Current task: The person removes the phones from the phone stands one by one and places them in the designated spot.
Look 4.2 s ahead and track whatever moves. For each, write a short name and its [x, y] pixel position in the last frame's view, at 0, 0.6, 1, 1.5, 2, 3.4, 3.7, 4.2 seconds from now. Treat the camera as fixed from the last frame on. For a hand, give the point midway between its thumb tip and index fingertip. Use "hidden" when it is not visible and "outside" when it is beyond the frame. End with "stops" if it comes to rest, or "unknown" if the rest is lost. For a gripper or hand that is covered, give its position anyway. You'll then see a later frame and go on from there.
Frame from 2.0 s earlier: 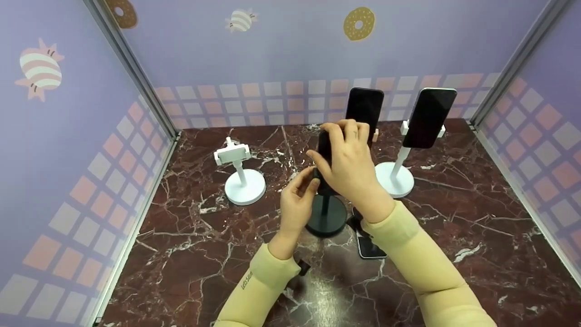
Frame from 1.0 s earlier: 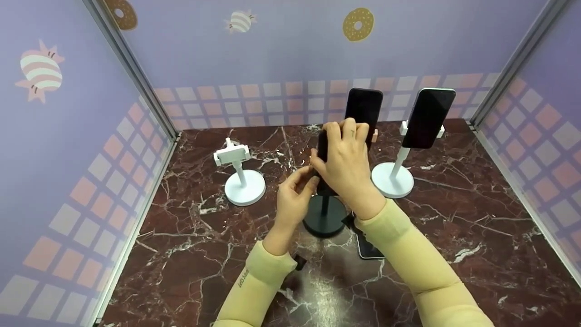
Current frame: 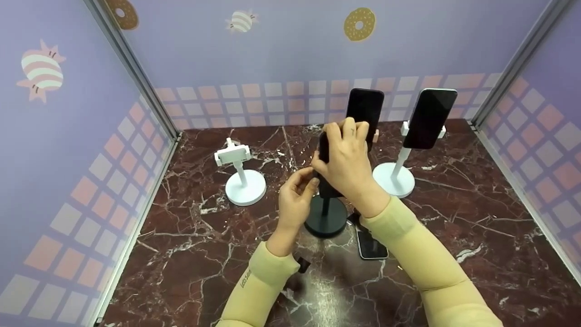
black smartphone: [335, 163] [335, 164] [335, 165] [335, 166] [336, 167] [334, 172] [332, 175] [333, 179]
right hand: [321, 138] [321, 140] [321, 140] [321, 141] [322, 143] [320, 150] [318, 154] [320, 157]

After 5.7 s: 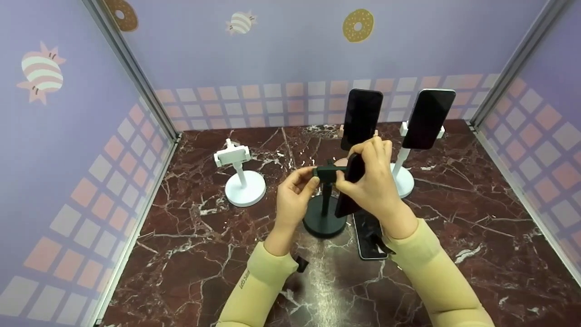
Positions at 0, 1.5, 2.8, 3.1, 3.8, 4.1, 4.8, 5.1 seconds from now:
black smartphone: [352, 183] [375, 192] [389, 206] [391, 208] [395, 214] [396, 216] [400, 223] [399, 226]
dark green phone stand: [326, 201] [326, 201] [326, 200] [326, 200] [320, 197] [314, 192] [296, 175] [289, 171]
left hand: [315, 170] [314, 172] [327, 183] [327, 184] [320, 183] [312, 177] [293, 158] [285, 152]
right hand: [344, 159] [368, 169] [382, 183] [384, 185] [387, 191] [387, 193] [389, 200] [388, 202]

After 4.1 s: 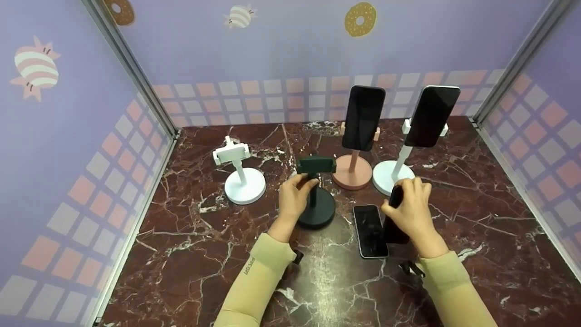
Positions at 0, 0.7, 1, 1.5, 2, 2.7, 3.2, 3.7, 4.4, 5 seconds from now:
black smartphone: [398, 215] [401, 222] [401, 225] [400, 227] [398, 226] stops
dark green phone stand: [314, 191] [296, 173] [289, 169] [282, 165] stops
left hand: [312, 175] [294, 156] [286, 150] [278, 145] stops
right hand: [389, 192] [390, 199] [390, 200] [389, 201] [386, 201] [380, 202] stops

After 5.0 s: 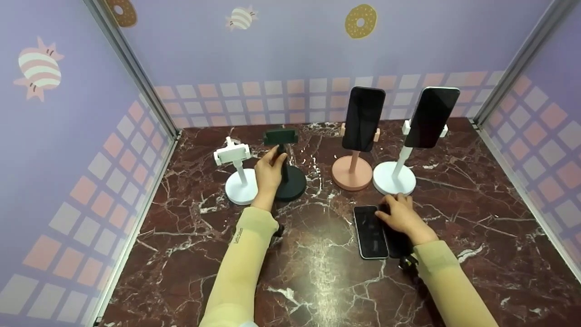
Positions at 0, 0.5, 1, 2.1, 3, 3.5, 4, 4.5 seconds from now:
left hand: [280, 146] [280, 146] [280, 148] [311, 147] [340, 123] [341, 121] [342, 122] [338, 127]
right hand: [376, 204] [375, 203] [376, 195] [375, 161] [371, 130] stops

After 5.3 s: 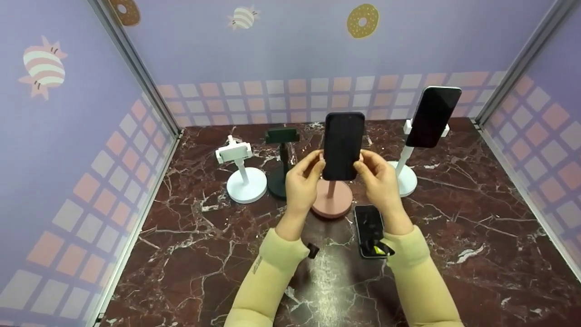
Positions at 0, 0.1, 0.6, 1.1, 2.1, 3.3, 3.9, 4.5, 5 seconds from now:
black smartphone: [343, 146] [340, 151] [336, 162] stops
pink phone stand: [333, 185] [331, 189] [329, 198] stops
left hand: [320, 153] [318, 157] [313, 169] stops
right hand: [352, 154] [350, 157] [346, 169] [346, 174] [345, 173] [318, 136] [310, 140] [314, 140] [317, 139]

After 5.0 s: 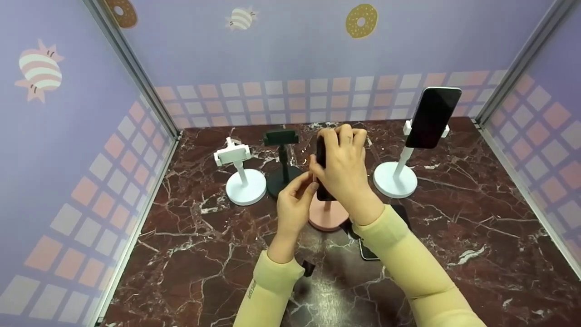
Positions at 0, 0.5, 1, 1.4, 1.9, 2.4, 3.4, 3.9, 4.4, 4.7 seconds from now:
black smartphone: [334, 168] [334, 169] [335, 169] [334, 170] [335, 170] [336, 171] [337, 174] [333, 177] [331, 179] [330, 182]
right hand: [316, 141] [315, 143] [316, 143] [316, 144] [316, 145] [317, 148] [319, 150] [316, 153] [314, 156] [312, 159]

